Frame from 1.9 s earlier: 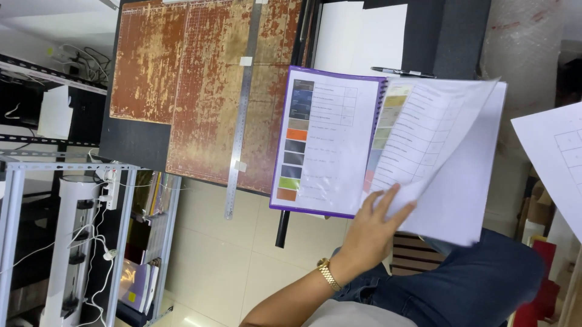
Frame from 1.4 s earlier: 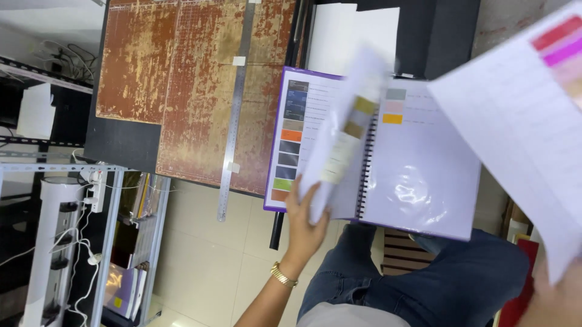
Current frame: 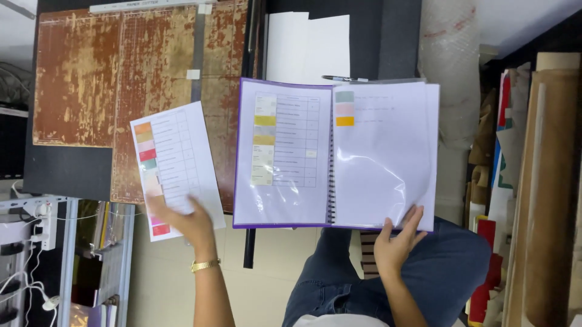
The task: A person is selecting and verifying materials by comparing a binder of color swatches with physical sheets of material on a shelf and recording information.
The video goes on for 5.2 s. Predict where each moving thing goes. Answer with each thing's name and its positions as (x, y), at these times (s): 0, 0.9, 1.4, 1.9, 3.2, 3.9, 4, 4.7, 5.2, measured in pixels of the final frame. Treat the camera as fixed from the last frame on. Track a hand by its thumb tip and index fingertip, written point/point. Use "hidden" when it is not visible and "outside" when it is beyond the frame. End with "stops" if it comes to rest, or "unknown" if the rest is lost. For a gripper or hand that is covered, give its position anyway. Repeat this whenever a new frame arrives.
purple spiral binder of color swatches: (334, 154) (330, 173) stops
left hand: (187, 195)/(157, 199) (253, 211)/(243, 192) (258, 206)/(270, 188) (254, 199)/(249, 194) (243, 190)/(252, 179) (249, 192)/(215, 181) (242, 190)/(237, 183) (251, 192)/(246, 199) (244, 187)/(254, 194)
right hand: (388, 221)/(421, 209) (386, 210)/(436, 199) (347, 244)/(345, 236) (388, 218)/(432, 205) (314, 263)/(307, 245) (362, 229)/(372, 210) (325, 255)/(325, 231) (361, 231)/(374, 212) (396, 214)/(438, 201)

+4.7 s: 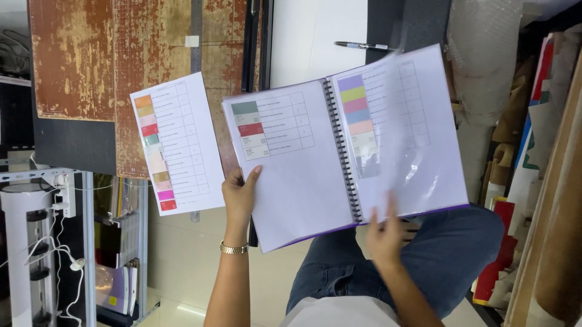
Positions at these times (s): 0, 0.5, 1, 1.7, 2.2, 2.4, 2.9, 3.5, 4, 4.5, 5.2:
left hand: (258, 170)/(253, 178) (249, 166)/(261, 173) (255, 167)/(244, 187) (247, 168)/(252, 170) (307, 163)/(297, 146) (357, 168)/(340, 141) (378, 156)/(371, 155) (255, 194)/(264, 182) (263, 183)/(262, 190) (242, 179)/(247, 165) (261, 184)/(260, 182)
right hand: (372, 214)/(388, 195) (411, 198)/(460, 186) (344, 234)/(354, 220) (416, 204)/(445, 191) (344, 220)/(350, 207) (372, 212)/(379, 201) (418, 199)/(446, 187) (304, 248)/(290, 226) (403, 200)/(441, 186) (345, 239)/(361, 205) (359, 222)/(386, 193)

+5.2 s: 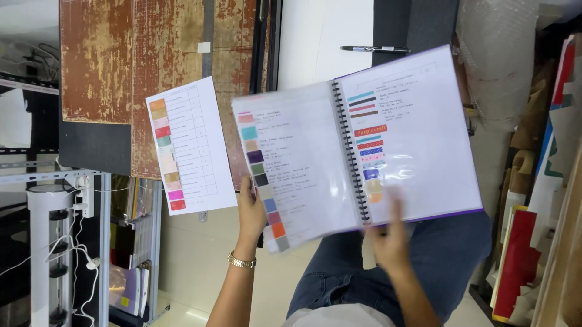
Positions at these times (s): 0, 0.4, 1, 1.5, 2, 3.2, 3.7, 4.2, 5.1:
left hand: (267, 183)/(266, 182) (253, 181)/(265, 177) (264, 183)/(242, 162) (260, 179)/(271, 187) (264, 183)/(261, 192) (267, 183)/(256, 174) (274, 182)/(278, 192) (278, 188)/(274, 167) (263, 175)/(256, 167)
right hand: (365, 224)/(392, 195) (377, 219)/(400, 195) (390, 213)/(402, 194) (378, 217)/(398, 196) (405, 201)/(462, 188) (425, 199)/(456, 184) (332, 234)/(320, 227) (489, 210)/(508, 206) (467, 151)/(467, 142)

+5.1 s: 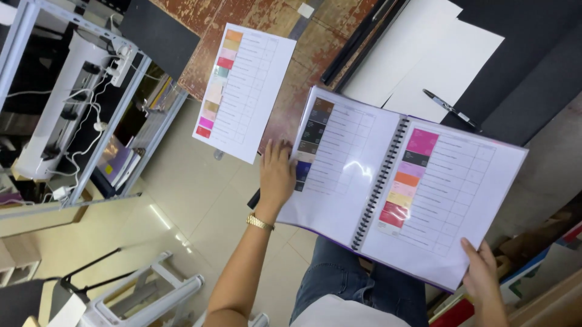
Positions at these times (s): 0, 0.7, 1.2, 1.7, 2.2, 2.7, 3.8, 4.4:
purple spiral binder of color swatches: (382, 183) (420, 200) (383, 193) (405, 198) (364, 191) (356, 193) (353, 197) (361, 193)
left hand: (293, 159)/(291, 148) (387, 203)/(386, 198) (301, 180)/(305, 183) (354, 195)/(343, 185) (286, 166)/(276, 143) (344, 221)/(351, 211) (295, 184)/(305, 182) (283, 183)/(280, 171)
right hand: (465, 240)/(470, 233) (478, 241)/(449, 227) (454, 255)/(476, 231) (458, 246)/(493, 230) (446, 258)/(455, 254) (346, 257)/(355, 259) (313, 255)/(306, 236) (411, 254)/(457, 261)

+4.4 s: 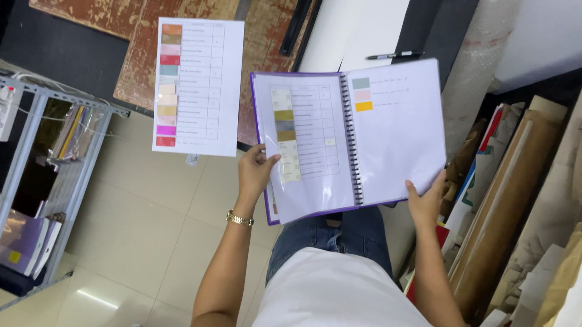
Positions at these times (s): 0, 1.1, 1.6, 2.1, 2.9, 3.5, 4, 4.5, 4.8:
left hand: (278, 157)/(270, 147) (314, 155)/(308, 149) (276, 161)/(256, 138) (297, 147)/(305, 146) (284, 153)/(256, 127) (296, 130)/(291, 130) (285, 141)/(260, 116) (295, 129)/(286, 129) (292, 129)/(278, 125)
right hand: (409, 180)/(444, 170) (335, 212)/(332, 215) (398, 185)/(431, 177) (360, 202)/(347, 187) (405, 186)/(433, 174) (360, 200)/(370, 178) (406, 185)/(430, 171) (356, 199)/(364, 181) (404, 181)/(442, 175)

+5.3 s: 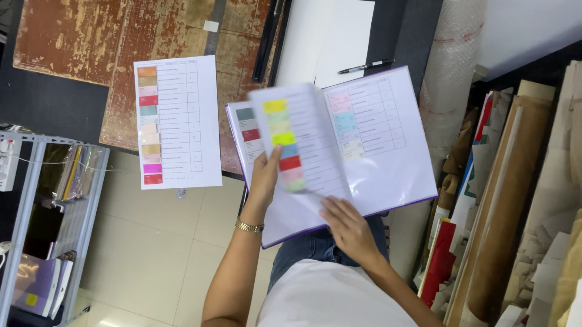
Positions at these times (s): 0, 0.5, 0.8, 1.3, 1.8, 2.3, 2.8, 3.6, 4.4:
left hand: (279, 145)/(279, 149) (270, 156)/(262, 157) (269, 157)/(246, 145) (265, 149)/(272, 153) (265, 154)/(260, 151) (266, 150)/(248, 131) (344, 171)/(323, 149) (267, 182)/(261, 188) (285, 166)/(282, 167)
right hand: (328, 222)/(320, 210) (389, 189)/(430, 180) (396, 193)/(421, 176) (322, 225)/(310, 215) (394, 190)/(434, 180) (386, 201)/(398, 186) (347, 204)/(372, 177) (389, 194)/(427, 183) (321, 230)/(312, 215)

